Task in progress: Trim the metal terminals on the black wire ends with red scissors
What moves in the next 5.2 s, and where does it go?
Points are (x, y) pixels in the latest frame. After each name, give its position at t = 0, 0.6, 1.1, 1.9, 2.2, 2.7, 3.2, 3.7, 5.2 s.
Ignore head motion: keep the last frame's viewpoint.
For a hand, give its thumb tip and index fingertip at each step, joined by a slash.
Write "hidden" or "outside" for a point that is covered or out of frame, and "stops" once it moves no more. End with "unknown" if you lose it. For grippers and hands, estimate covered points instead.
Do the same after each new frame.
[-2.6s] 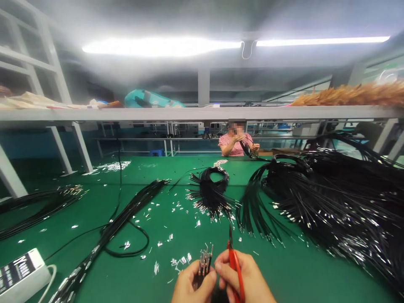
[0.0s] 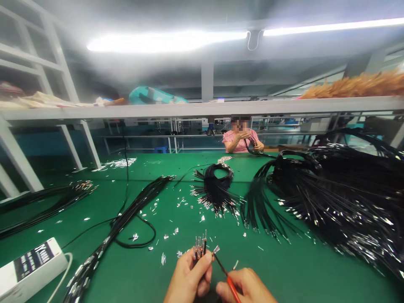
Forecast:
red-handled scissors: (230, 282) (238, 273) (244, 267) (249, 266) (250, 259) (244, 262) (246, 261) (240, 271) (242, 271)
bundle of black wires with metal terminals: (200, 257) (203, 265) (203, 270) (213, 277) (209, 272) (207, 269) (207, 269) (201, 264) (202, 264)
left hand: (211, 252)/(211, 263) (215, 261)/(218, 275) (215, 264)/(214, 287) (226, 274)/outside (230, 272)/(226, 279) (225, 265)/(223, 275) (223, 264)/(225, 284) (216, 257)/(214, 267) (218, 261)/(215, 266)

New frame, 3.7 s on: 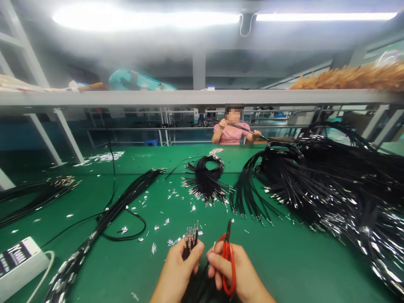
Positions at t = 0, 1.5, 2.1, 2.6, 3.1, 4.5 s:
red-handled scissors: (227, 252) (229, 252) (232, 244) (234, 233) (238, 237) (223, 256)
bundle of black wires with metal terminals: (190, 249) (191, 249) (191, 249) (199, 254) (196, 253) (188, 248)
left hand: (204, 242)/(203, 251) (207, 245)/(204, 250) (207, 243)/(206, 251) (216, 250)/(215, 259) (212, 247)/(209, 256) (205, 237)/(207, 241)
right hand: (208, 252)/(213, 260) (246, 254)/(240, 258) (245, 251)/(240, 261) (215, 235)/(214, 243) (221, 233)/(216, 239) (213, 261)/(231, 272)

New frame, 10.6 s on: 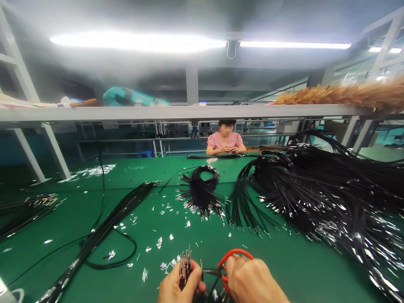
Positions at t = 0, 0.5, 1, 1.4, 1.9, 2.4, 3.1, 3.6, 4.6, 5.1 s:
red-handled scissors: (222, 270) (231, 244) (218, 252) (225, 244) (222, 253) (225, 251) (223, 254) (222, 255) (213, 260) (212, 266)
bundle of black wires with metal terminals: (184, 274) (190, 275) (196, 276) (188, 274) (188, 273) (190, 275) (187, 272) (188, 274) (181, 269) (176, 270)
right hand: (241, 275)/(238, 282) (225, 250)/(229, 264) (203, 257)/(206, 263) (212, 248)/(207, 253) (207, 256)/(206, 268) (212, 247)/(208, 262) (207, 254)/(209, 272) (206, 258)/(206, 265) (203, 259)/(207, 272) unknown

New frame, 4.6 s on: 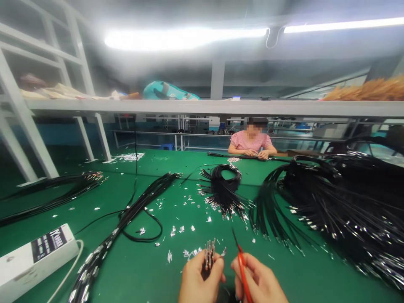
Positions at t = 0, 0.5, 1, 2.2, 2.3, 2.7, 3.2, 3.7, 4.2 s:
red-handled scissors: (242, 263) (240, 269) (238, 275) (256, 262) (261, 256) (254, 270) (249, 264) (244, 269) (247, 268)
bundle of black wires with metal terminals: (208, 263) (204, 263) (205, 263) hidden hidden (218, 275) (216, 269) (210, 266) (207, 263)
left hand: (224, 257)/(223, 265) (222, 253)/(218, 257) (222, 254)/(220, 260) unknown

